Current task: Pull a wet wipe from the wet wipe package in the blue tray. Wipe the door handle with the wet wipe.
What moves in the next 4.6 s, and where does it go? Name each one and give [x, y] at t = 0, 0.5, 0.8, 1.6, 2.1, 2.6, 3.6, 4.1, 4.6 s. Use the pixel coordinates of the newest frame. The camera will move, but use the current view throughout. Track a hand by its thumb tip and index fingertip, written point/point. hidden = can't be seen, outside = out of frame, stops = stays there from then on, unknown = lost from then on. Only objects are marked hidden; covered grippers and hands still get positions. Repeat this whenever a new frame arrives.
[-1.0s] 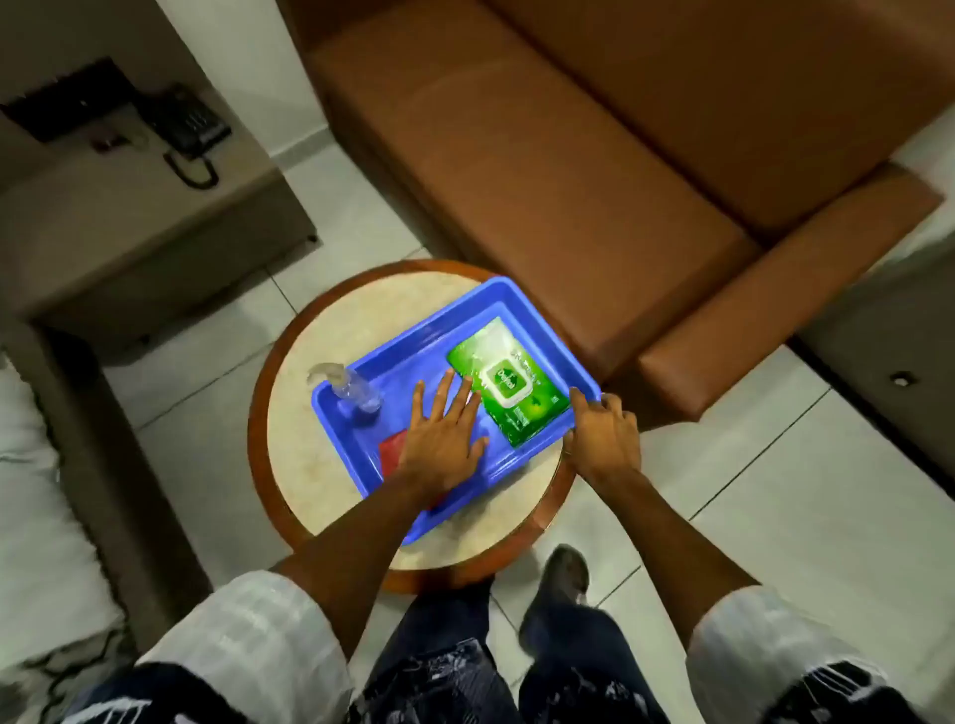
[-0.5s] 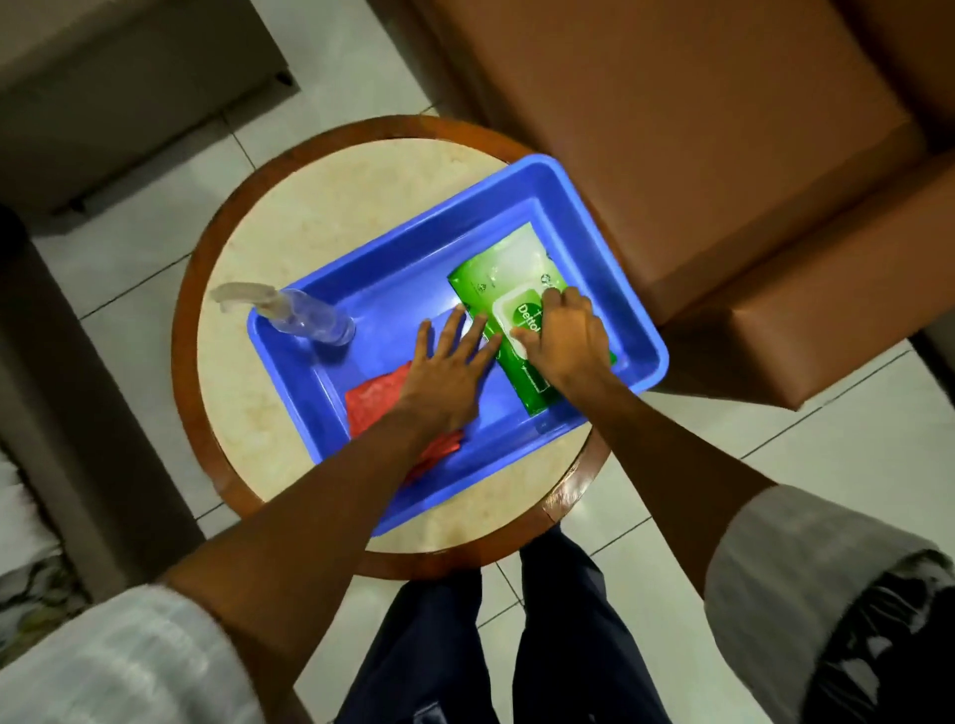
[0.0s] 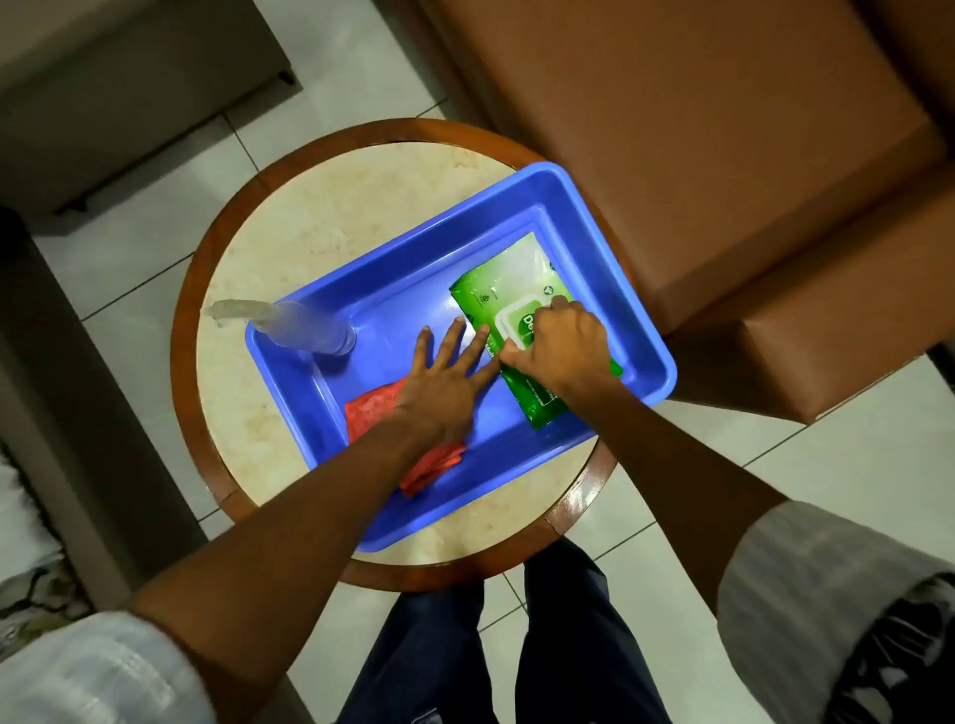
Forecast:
white wet wipe: hidden hidden hidden [538, 371] [517, 393] [870, 390] hidden hidden hidden
green flip-top wet wipe package: [533, 325] [530, 327] [527, 328] [528, 336] [528, 336] [638, 417] hidden hidden hidden
left hand: [463, 402]/[503, 343] [480, 397]/[501, 342] [488, 392]/[501, 332] [466, 390]/[488, 327] [470, 385]/[506, 330] [844, 385]/[859, 379] unknown
right hand: [505, 339]/[543, 325] [566, 327]/[563, 323] [547, 331]/[557, 336] [563, 366]/[560, 353] [532, 370]/[539, 367] [896, 438]/[854, 426] unknown

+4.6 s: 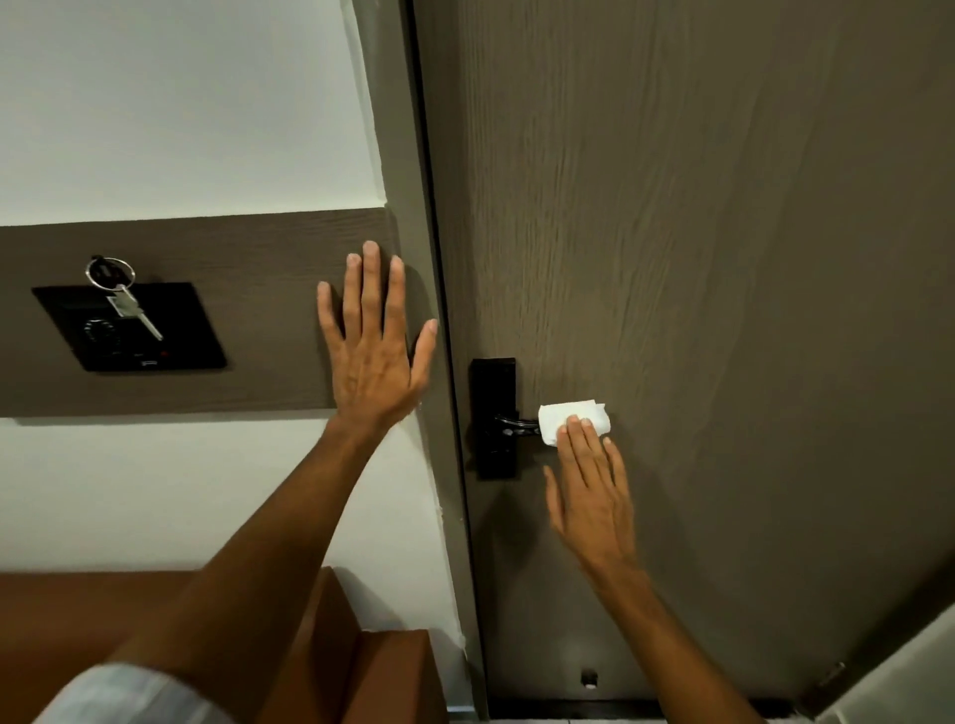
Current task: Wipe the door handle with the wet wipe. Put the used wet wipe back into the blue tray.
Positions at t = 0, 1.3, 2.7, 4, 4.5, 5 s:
white wet wipe: [573, 421] [565, 423] [518, 419] [527, 592] outside hidden
left hand: [427, 317]/[385, 257] [429, 318]/[384, 261] [426, 320]/[385, 262] [472, 581]/[457, 545] outside unknown
right hand: [551, 472]/[567, 430] [520, 493]/[555, 434] [483, 483]/[511, 432] [527, 583]/[529, 572] outside unknown

